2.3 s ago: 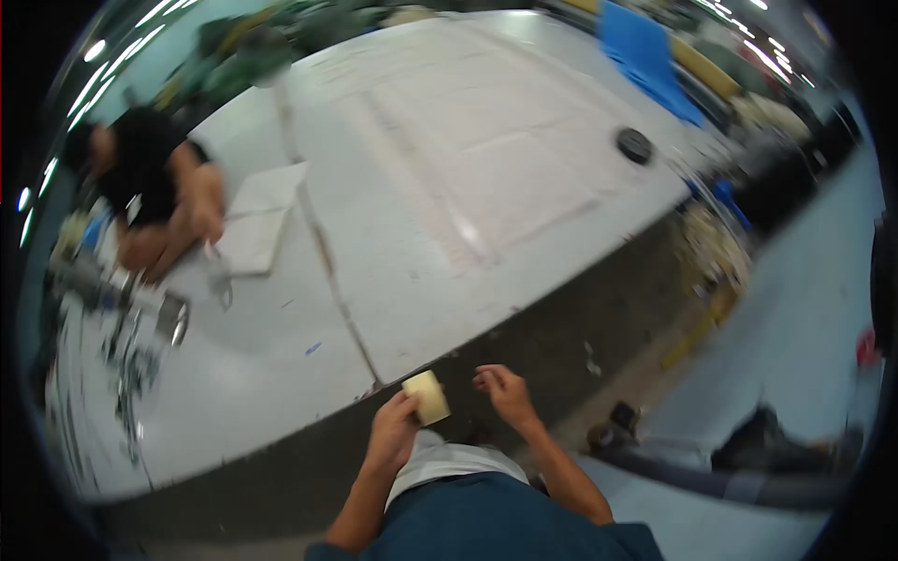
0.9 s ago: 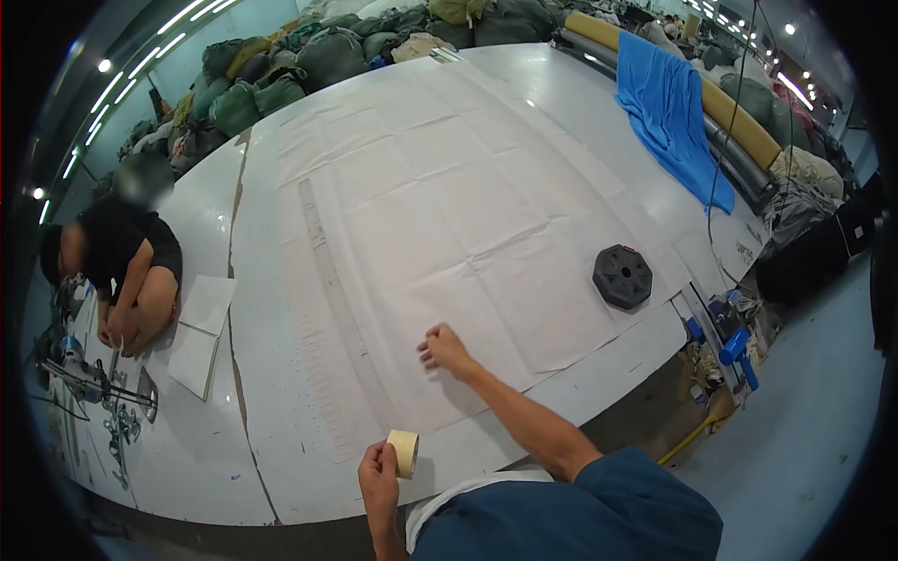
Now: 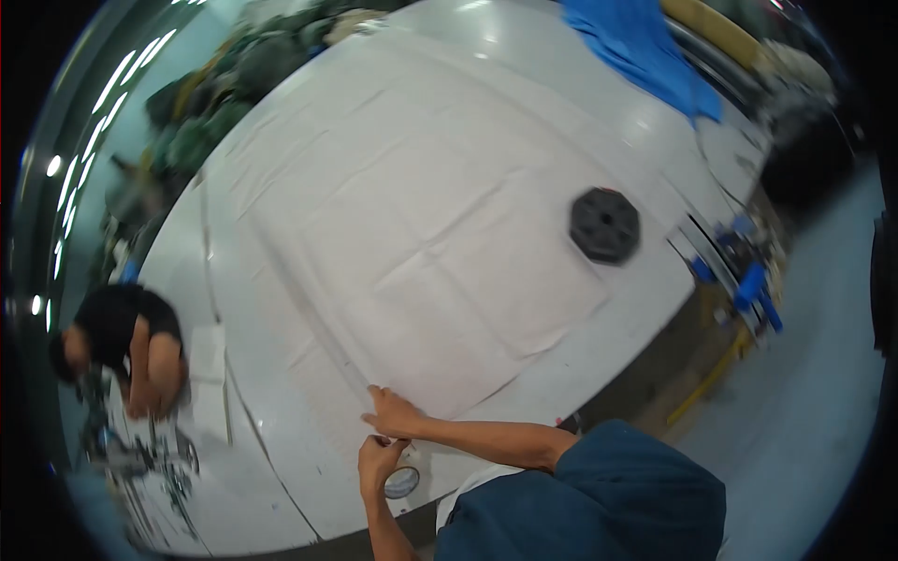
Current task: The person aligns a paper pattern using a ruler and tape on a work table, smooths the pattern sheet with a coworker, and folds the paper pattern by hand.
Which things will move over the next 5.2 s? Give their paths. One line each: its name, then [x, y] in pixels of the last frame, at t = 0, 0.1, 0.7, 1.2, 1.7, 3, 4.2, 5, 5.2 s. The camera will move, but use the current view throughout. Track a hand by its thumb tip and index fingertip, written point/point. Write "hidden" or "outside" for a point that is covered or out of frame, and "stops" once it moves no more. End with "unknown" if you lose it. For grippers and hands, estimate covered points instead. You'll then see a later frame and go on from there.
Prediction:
wide yellow masking tape roll: [401, 477] [414, 473] [406, 480] [401, 484] [387, 516] [235, 478] [234, 502] stops
long clear ruler: [306, 311] [305, 304] [452, 152] [459, 150] [435, 220] [278, 335] stops
left hand: [409, 437]/[386, 443] [423, 435]/[406, 439] [402, 468]/[385, 456] [397, 464]/[389, 457] [377, 485]/[368, 483] [215, 492]/[224, 476] [222, 520]/[224, 500] [236, 523]/[224, 512] [234, 526]/[225, 518]
right hand: [366, 407]/[373, 391] [363, 387]/[366, 389] [523, 219]/[537, 197] [535, 227]/[536, 212] [477, 311]/[474, 292] [245, 490]/[225, 478] [238, 518]/[234, 509] [225, 503]/[232, 505] [225, 503]/[231, 505]

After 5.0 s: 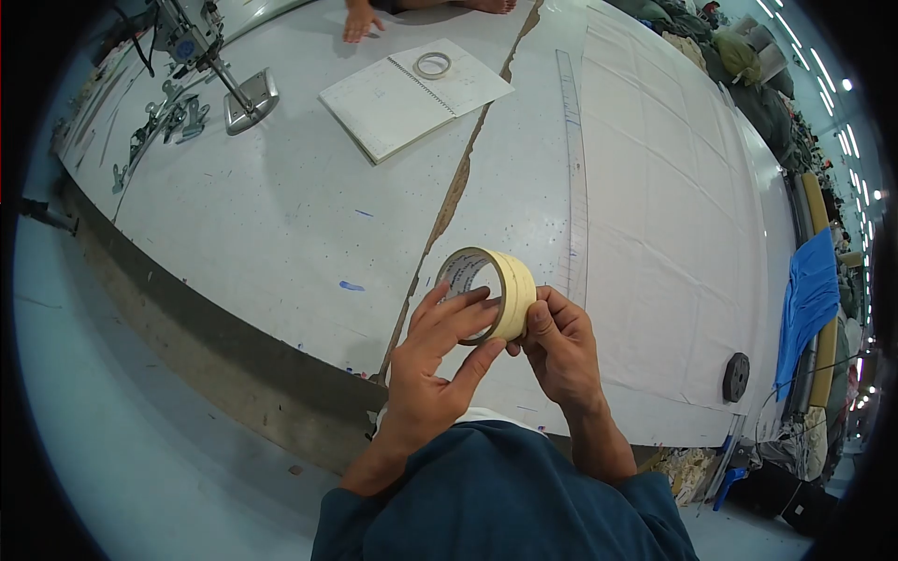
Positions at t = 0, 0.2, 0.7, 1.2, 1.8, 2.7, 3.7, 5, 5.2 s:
wide yellow masking tape roll: [487, 296] [486, 296] [476, 287] [489, 285] [534, 2] hidden hidden hidden hidden
narrow white tape roll: [432, 65] [432, 65] [432, 65] [432, 65] [432, 65] [480, 272] [676, 344] [609, 360] [604, 386]
left hand: [493, 344]/[495, 308] [495, 349]/[500, 322] [493, 339]/[503, 323] [354, 289]/[335, 273] [395, 151]/[397, 164] [462, 238]/[464, 264] [527, 294]/[512, 307] [600, 383]/[594, 367] [594, 413]/[573, 390]
right hand: [541, 303]/[514, 307] [544, 304]/[515, 306] [534, 295]/[509, 299] [488, 262]/[495, 277] [482, 228]/[492, 205] [521, 229]/[496, 232] [677, 347]/[662, 333] [620, 366]/[625, 366] [618, 380]/[624, 372]

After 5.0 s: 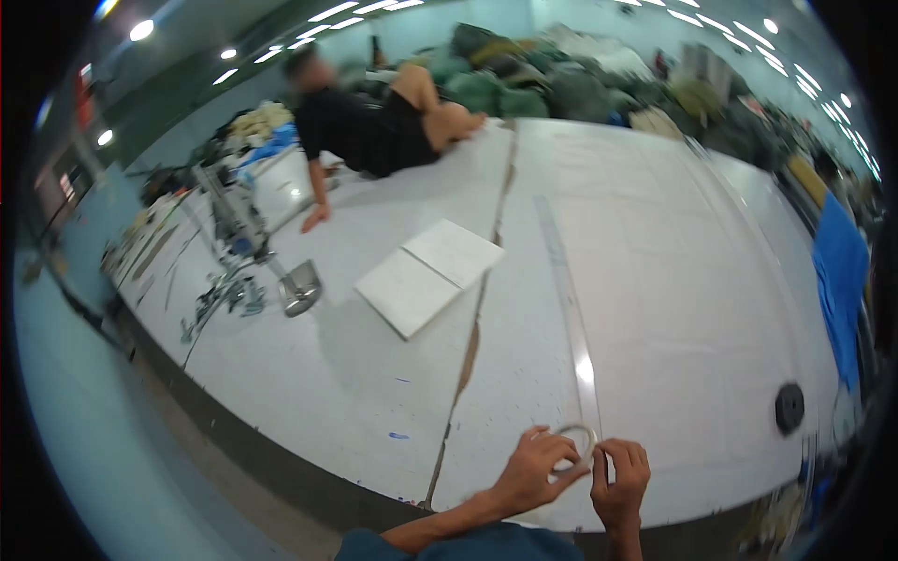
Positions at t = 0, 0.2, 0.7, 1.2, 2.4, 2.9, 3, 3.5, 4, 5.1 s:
narrow white tape roll: [572, 449] [570, 467] [546, 510] [569, 502] [587, 459] [580, 463] [582, 465] [571, 459] [563, 482] [478, 413]
left hand: [584, 470]/[575, 459] [579, 494]/[563, 481] [572, 479]/[575, 480] [577, 484]/[583, 493] [592, 472]/[594, 449] [588, 469]/[582, 458] [586, 471]/[579, 461] [587, 472]/[582, 463] [580, 494]/[577, 487] [563, 480]/[561, 475]
right hand: [599, 453]/[602, 452] [594, 464]/[596, 456] [590, 491]/[586, 485] [608, 488]/[594, 485] [607, 470]/[609, 461] [602, 466]/[605, 464] [605, 467]/[607, 459] [592, 470]/[598, 461] [590, 493]/[593, 492] [585, 501]/[584, 496]

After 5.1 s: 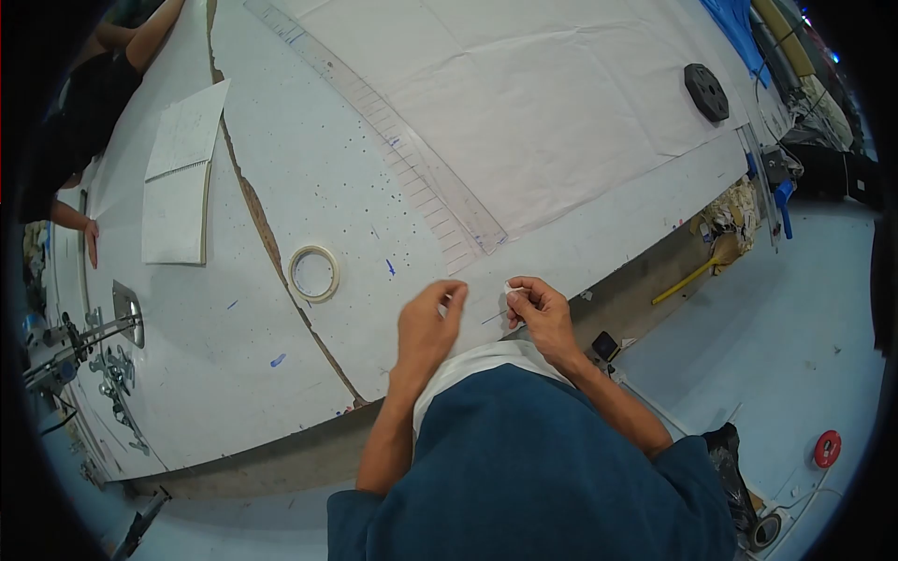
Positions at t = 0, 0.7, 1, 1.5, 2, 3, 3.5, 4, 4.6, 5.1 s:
long clear ruler: [376, 112] [354, 93] [343, 88] [372, 92] [418, 101] [406, 126] [410, 126] [411, 136] [416, 137] [416, 142]
left hand: [460, 292]/[455, 283] [451, 236]/[436, 203] [451, 237]/[436, 206] [450, 237]/[436, 205] [448, 236]/[434, 206] [450, 243]/[424, 195] [449, 237]/[436, 198] [442, 239]/[440, 206] stops
right hand: [511, 294]/[506, 285] [474, 242]/[495, 217] [482, 248]/[507, 231] [531, 272]/[559, 258] [538, 316]/[565, 307] [494, 313]/[509, 276] [493, 316]/[511, 273] [501, 317]/[505, 283] [504, 315]/[504, 290] [506, 315]/[507, 290]

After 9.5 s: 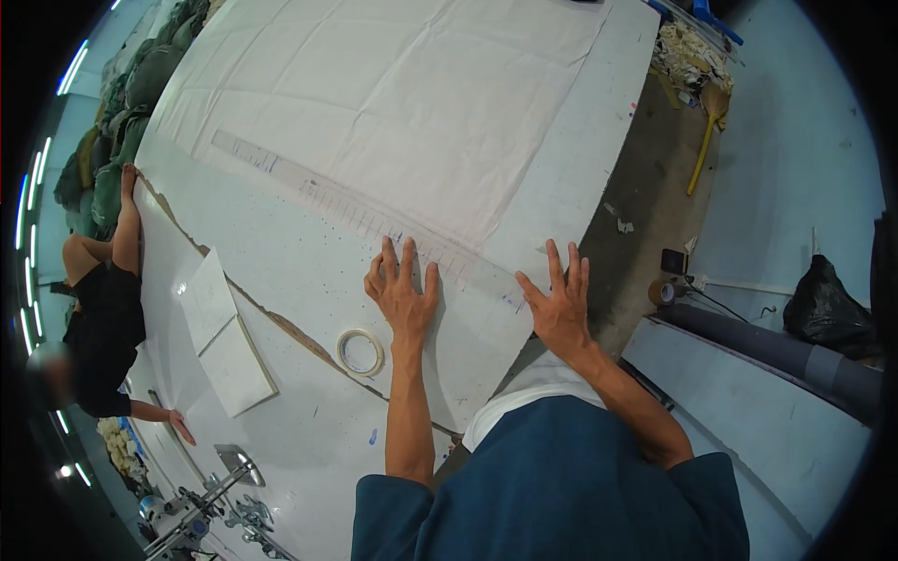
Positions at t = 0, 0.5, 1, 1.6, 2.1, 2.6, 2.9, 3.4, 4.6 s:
left hand: [433, 269]/[410, 242] [432, 268]/[409, 241] [432, 269]/[409, 242] [425, 275]/[399, 251] [498, 337]/[494, 324] [511, 336]/[507, 332] [499, 329]/[496, 323] [498, 315]/[491, 313] [494, 330]/[490, 327]
right hand: [535, 297]/[520, 281] [536, 296]/[519, 280] [533, 298]/[520, 278] [558, 295]/[562, 260] [508, 347]/[508, 300] [519, 337]/[520, 292] [519, 330]/[525, 330] [513, 325]/[522, 328] [512, 333]/[520, 339]

